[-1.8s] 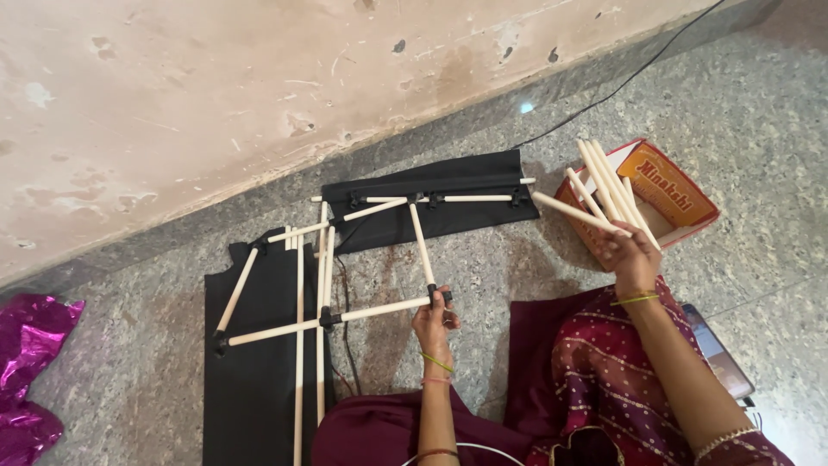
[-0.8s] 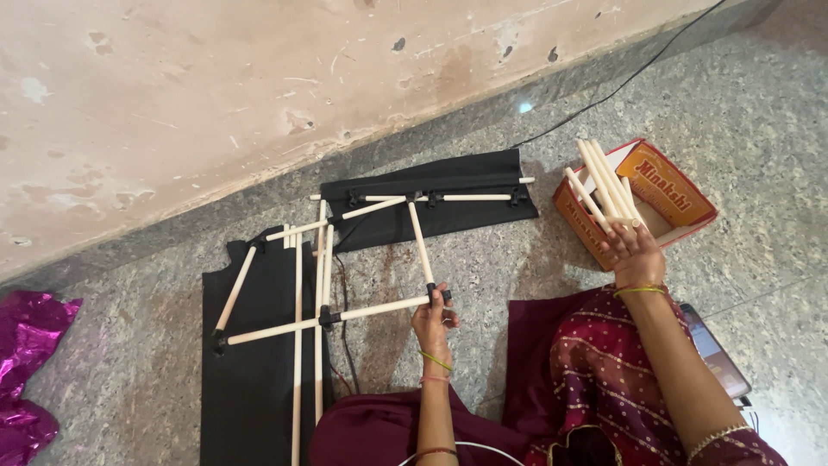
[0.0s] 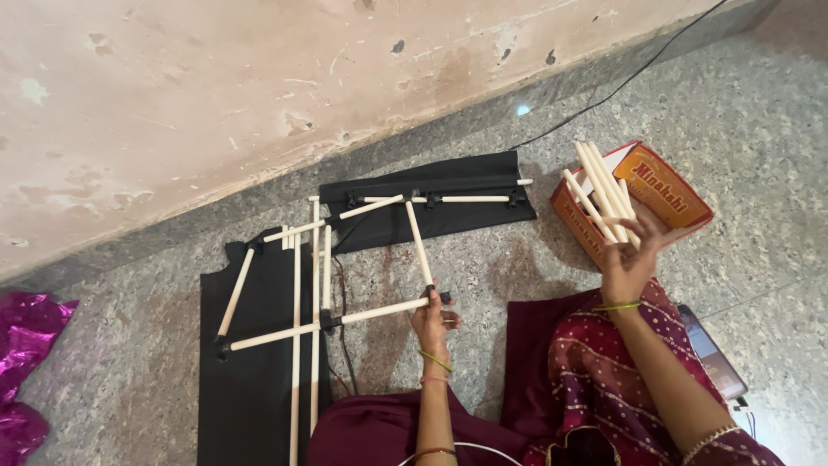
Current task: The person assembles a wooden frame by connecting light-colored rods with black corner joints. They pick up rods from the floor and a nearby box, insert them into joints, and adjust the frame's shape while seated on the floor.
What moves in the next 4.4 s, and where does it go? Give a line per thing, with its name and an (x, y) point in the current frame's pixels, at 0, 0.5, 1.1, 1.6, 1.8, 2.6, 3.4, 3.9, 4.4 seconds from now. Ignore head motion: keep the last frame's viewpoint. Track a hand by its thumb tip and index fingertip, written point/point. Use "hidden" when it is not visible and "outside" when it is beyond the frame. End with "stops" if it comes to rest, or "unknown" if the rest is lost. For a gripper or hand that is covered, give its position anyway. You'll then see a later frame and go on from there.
wooden rod frame with black joints: (327, 269) (342, 274) (345, 277) (346, 273) (356, 273) (414, 249) stops
left hand: (435, 291)/(437, 281) (467, 297)/(465, 286) (469, 299)/(467, 295) (474, 304)/(462, 290) (483, 304)/(463, 280) (435, 294)/(446, 286) (425, 298)/(437, 302) (420, 295)/(414, 283) (417, 296)/(414, 284)
right hand: (612, 244)/(639, 214) (523, 285)/(517, 271) (464, 294)/(459, 284) (465, 293)/(457, 285) (483, 292)/(473, 282) (533, 279)/(523, 277) (528, 286)/(516, 278) (527, 285)/(518, 278) (521, 294)/(516, 284)

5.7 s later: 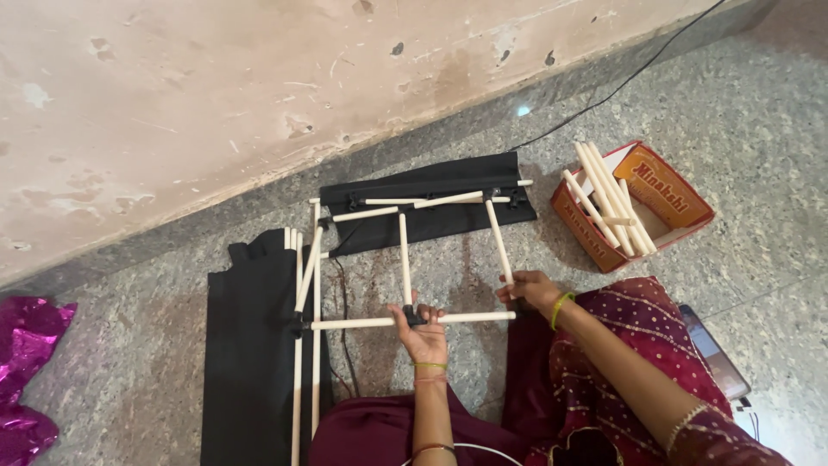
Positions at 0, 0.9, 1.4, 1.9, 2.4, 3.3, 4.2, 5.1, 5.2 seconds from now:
wooden rod frame with black joints: (405, 259) (400, 265) (413, 242) (391, 241) (380, 259) (385, 250) (376, 260) (383, 253) (385, 252)
left hand: (388, 308)/(414, 293) (393, 307)/(412, 299) (467, 301)/(458, 290) (484, 304)/(478, 313) (486, 311)/(477, 319) (470, 301)/(474, 315) (465, 305)/(484, 308) (433, 311)/(447, 314) (433, 313)/(442, 312)
right hand: (512, 288)/(504, 281) (504, 278)/(495, 279) (513, 267)/(502, 270) (484, 267)/(473, 268) (482, 276)/(474, 283) (483, 267)/(471, 267) stops

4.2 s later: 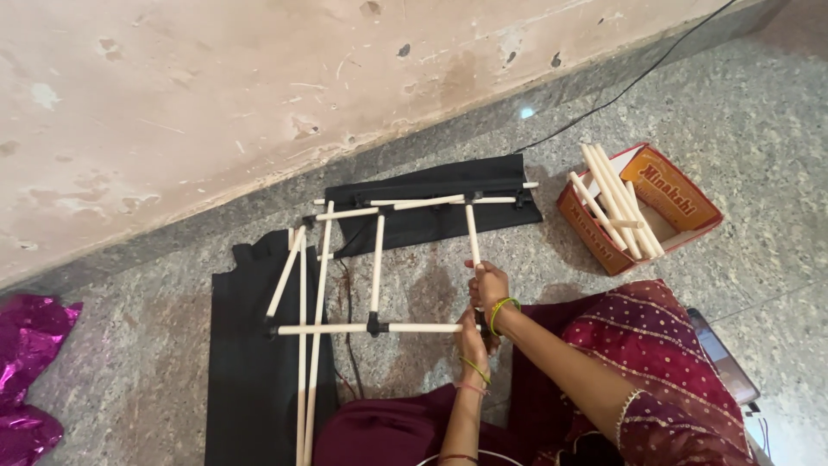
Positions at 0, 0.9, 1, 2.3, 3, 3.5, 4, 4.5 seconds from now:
wooden rod frame with black joints: (378, 263) (384, 256) (387, 255) (424, 230) (441, 212) (446, 212) (440, 209) (448, 211)
left hand: (467, 308)/(485, 311) (435, 314)/(448, 317) (434, 316)/(443, 315) (426, 310)/(410, 292) (447, 307)/(408, 292) (451, 314)/(454, 315) (449, 314)/(454, 319) (462, 312)/(464, 319)
right hand: (479, 267)/(466, 267) (481, 269)/(468, 269) (484, 269)/(469, 267) (498, 305)/(484, 299) (483, 280)/(476, 276) (482, 258)/(491, 287) (476, 254)/(489, 284) (486, 267)/(484, 273)

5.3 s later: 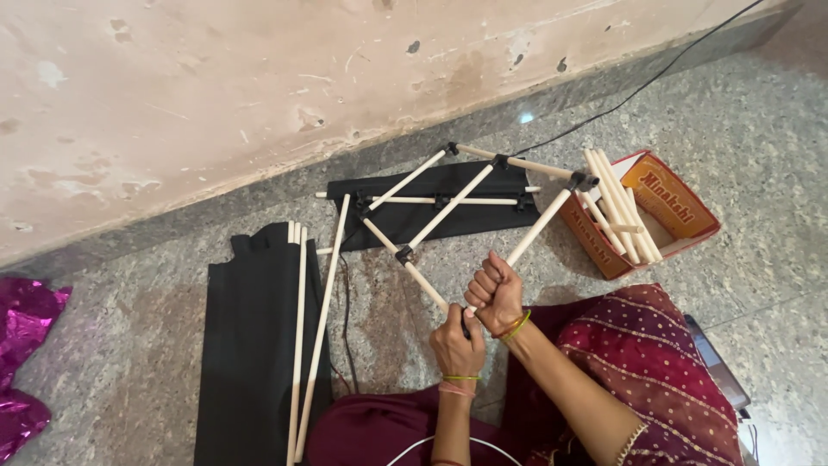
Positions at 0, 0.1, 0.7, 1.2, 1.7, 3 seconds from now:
right hand: (494, 252)/(504, 282) (493, 250)/(503, 282) (496, 267)/(495, 266) (500, 256)/(506, 285) (494, 255)/(503, 283) (501, 255)/(512, 283)

